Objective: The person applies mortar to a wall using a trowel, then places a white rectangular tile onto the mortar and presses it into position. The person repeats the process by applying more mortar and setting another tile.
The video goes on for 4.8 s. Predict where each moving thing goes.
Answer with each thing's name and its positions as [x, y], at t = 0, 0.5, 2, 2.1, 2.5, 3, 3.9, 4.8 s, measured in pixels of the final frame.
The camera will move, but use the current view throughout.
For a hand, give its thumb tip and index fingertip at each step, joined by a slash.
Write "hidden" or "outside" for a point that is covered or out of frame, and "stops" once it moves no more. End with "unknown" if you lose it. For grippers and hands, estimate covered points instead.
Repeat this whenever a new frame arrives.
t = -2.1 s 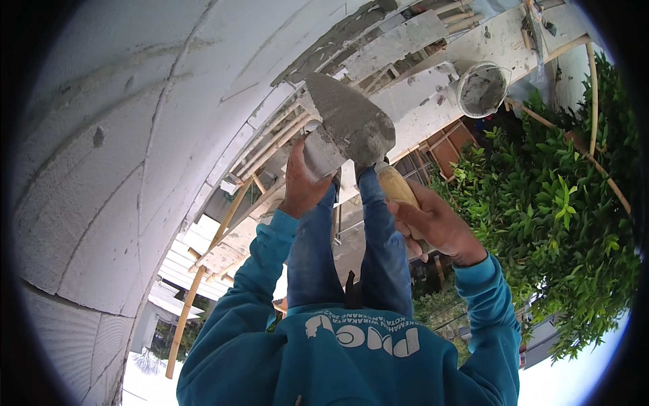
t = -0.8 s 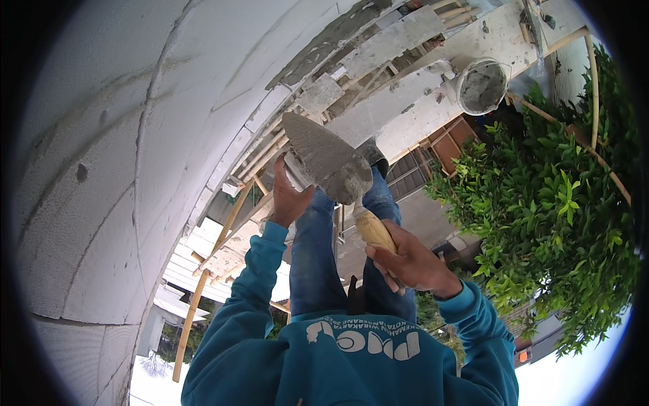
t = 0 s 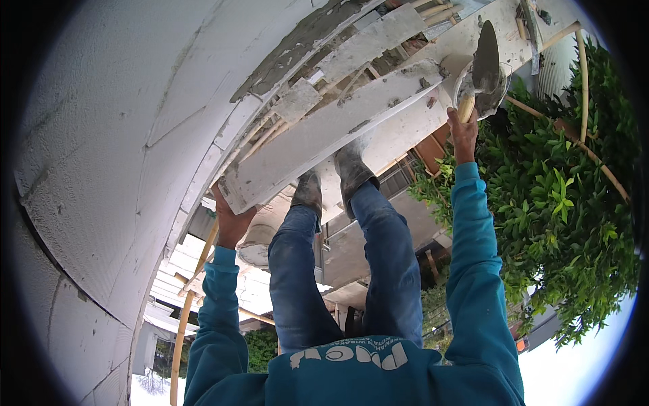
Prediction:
pointed trowel with wooden handle: [485, 69] [473, 52] [324, 40] [323, 40] [343, 33] [521, 111] [480, 103] [477, 128]
white rectangular block: [327, 132] [320, 122] [325, 127] [324, 128] [333, 122] [344, 112] [359, 100] [355, 98]
left hand: [257, 203]/[230, 176] [241, 195]/[218, 165] [265, 155]/[257, 145] [264, 155]/[257, 144] [252, 149]/[255, 140] [244, 147]/[253, 140] [251, 128]/[262, 119] [252, 127]/[264, 118]
right hand: [450, 109]/[459, 107] [443, 70]/[445, 65] [344, 47]/[331, 36] [341, 46]/[329, 36] [364, 38]/[352, 28] [521, 147]/[530, 139] [476, 115]/[481, 118] [478, 153]/[473, 159]

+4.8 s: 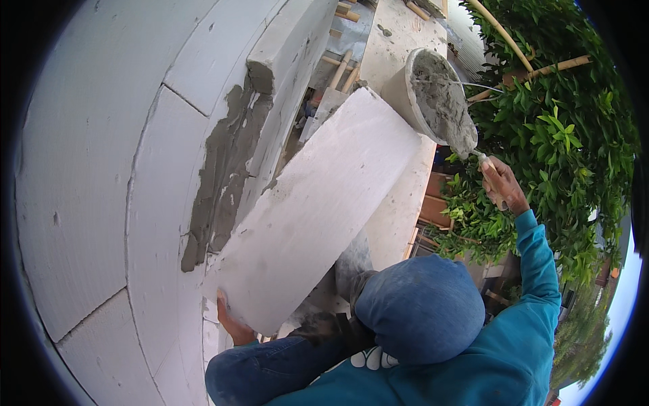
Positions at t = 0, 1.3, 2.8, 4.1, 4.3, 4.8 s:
pointed trowel with wooden handle: [462, 137] [412, 142] [416, 144] [371, 206] [387, 126] [438, 155]
white rectangular block: [316, 205] [308, 220] [311, 218] [308, 211] [312, 212] [314, 209]
left hand: [217, 294]/[229, 278] [218, 295]/[228, 279] [208, 297]/[215, 279] [208, 294]/[214, 279] stops
right hand: [485, 162]/[483, 174] [427, 199]/[437, 184] [438, 178]/[448, 177] [415, 222]/[426, 209] [414, 156]/[429, 151] [467, 187]/[471, 187]

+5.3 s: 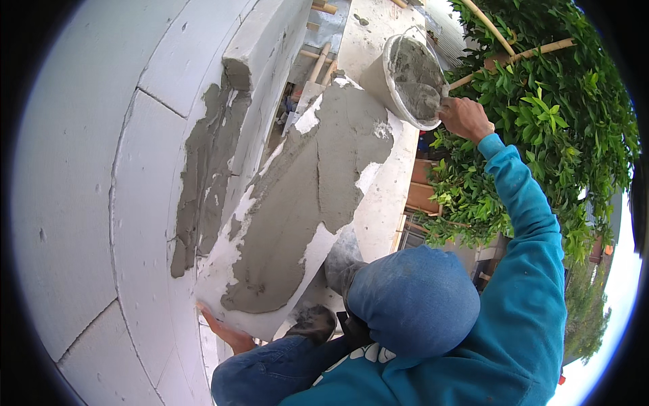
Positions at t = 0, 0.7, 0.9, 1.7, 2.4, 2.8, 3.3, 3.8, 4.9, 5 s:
pointed trowel with wooden handle: [426, 101] [440, 130] [343, 230] [300, 364] [341, 320] [275, 365] [445, 109] [410, 106] stops
white rectangular block: [299, 203] [290, 217] [286, 221] [274, 234] [277, 229] [282, 221] [289, 210] [298, 226] [317, 254] [315, 249]
rectangular notched trowel: hidden hidden hidden hidden hidden hidden outside outside [394, 4] [394, 2]
left hand: [201, 306]/[209, 290] [175, 318]/[187, 298] [167, 319]/[181, 297] [160, 309]/[180, 293] [150, 305]/[170, 283] [152, 302]/[174, 282] [156, 298]/[176, 280] [158, 342]/[173, 326] [158, 361]/[170, 344] [161, 352]/[174, 337]
right hand: [444, 114]/[450, 112] [457, 210]/[464, 195] [399, 286]/[406, 257] [369, 373]/[378, 354] [389, 340]/[386, 357] [316, 397]/[325, 394] [441, 151]/[441, 161] [426, 57]/[426, 56] [394, 21]/[397, 13] [398, 19]/[402, 14]

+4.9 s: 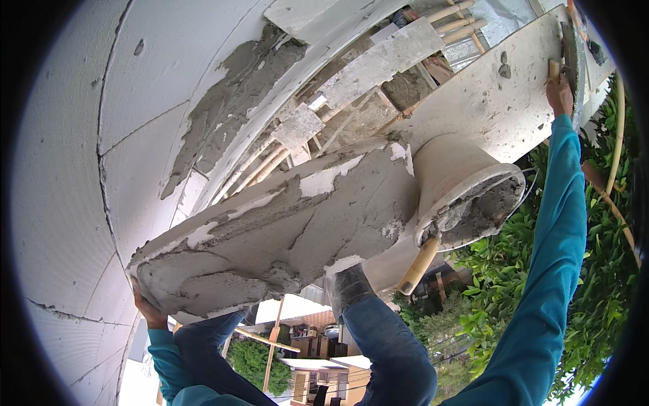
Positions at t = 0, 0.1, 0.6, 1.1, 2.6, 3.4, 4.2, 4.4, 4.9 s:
white rectangular block: [284, 231] [283, 231] [288, 216] [267, 222] [221, 315] [236, 291] [233, 287] [231, 287] [224, 265]
rectangular notched trowel: [566, 67] [568, 69] [514, 310] [369, 233] [190, 363] [188, 365] [291, 347] [345, 321] [336, 247]
left hand: [131, 280]/[142, 262] [134, 276]/[145, 259] [158, 256]/[172, 240] [161, 248]/[175, 231] [150, 300]/[166, 291] [151, 283]/[171, 264] [161, 312]/[167, 286] [154, 314]/[156, 285] [123, 293]/[135, 264]
right hand: [548, 75]/[560, 71] [554, 82]/[563, 80] [513, 299]/[527, 279] [387, 215]/[404, 210] [224, 340]/[232, 329] [235, 342]/[245, 333] [330, 316]/[330, 310] [381, 289]/[380, 284] [362, 236]/[379, 227]

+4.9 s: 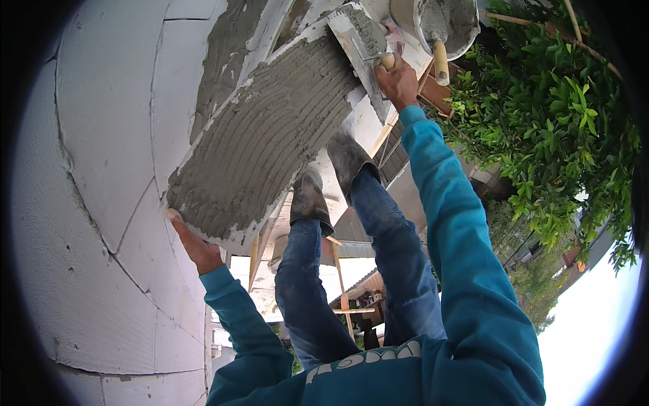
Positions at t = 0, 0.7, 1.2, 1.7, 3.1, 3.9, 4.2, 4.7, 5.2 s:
white rectangular block: [274, 132] [272, 125] [282, 142] [289, 140] [290, 134] [285, 137] [276, 138] [277, 145] [278, 137]
rectangular notched trowel: [363, 59] [378, 46] [304, 151] [262, 290] [400, 67] [325, 158] [371, 38] [264, 48] [376, 42]
left hand: [168, 212]/[178, 187] [169, 213]/[177, 193] [190, 239]/[197, 212] [177, 269]/[207, 216] [166, 249]/[175, 213] [172, 247]/[176, 212] [172, 241]/[178, 210] [173, 244]/[182, 212] [173, 245]/[180, 217]
right hand: [380, 69]/[389, 63] [382, 46]/[386, 50] [333, 153]/[334, 145] [298, 291]/[295, 273] [407, 74]/[409, 74] [348, 154]/[345, 152] [381, 41]/[385, 47] [298, 36]/[309, 25] [383, 46]/[386, 47]

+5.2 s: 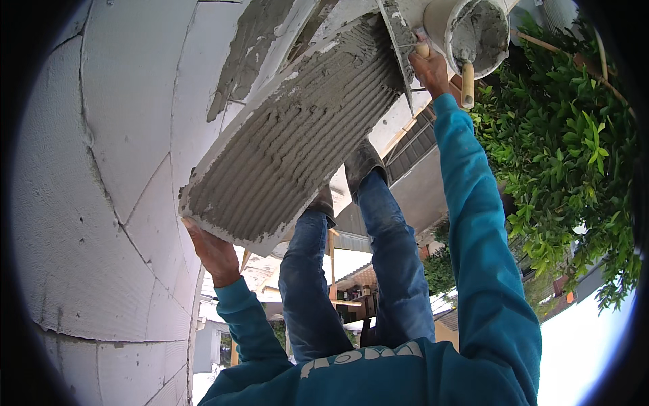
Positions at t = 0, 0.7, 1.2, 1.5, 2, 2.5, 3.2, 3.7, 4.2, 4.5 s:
white rectangular block: [294, 132] [307, 122] [305, 122] [310, 119] [318, 126] [319, 127] [336, 105] stops
rectangular notched trowel: [400, 51] [243, 238] [439, 111] outside outside outside [240, 67] [246, 77] [227, 107] [236, 60]
left hand: [183, 222]/[191, 196] [189, 224]/[205, 196] [211, 186]/[222, 168] [216, 188]/[225, 173] [224, 185]/[234, 173] [233, 190]/[237, 179] [236, 176]/[239, 168] [233, 177]/[235, 172] [231, 181]/[234, 173] [228, 181]/[230, 178]
right hand: [406, 57]/[409, 57] [277, 238]/[279, 223] [426, 134]/[419, 116] outside outside [290, 11]/[288, 7] [240, 95]/[238, 90] [255, 70]/[256, 68] [222, 122]/[227, 120] [234, 79]/[244, 76]

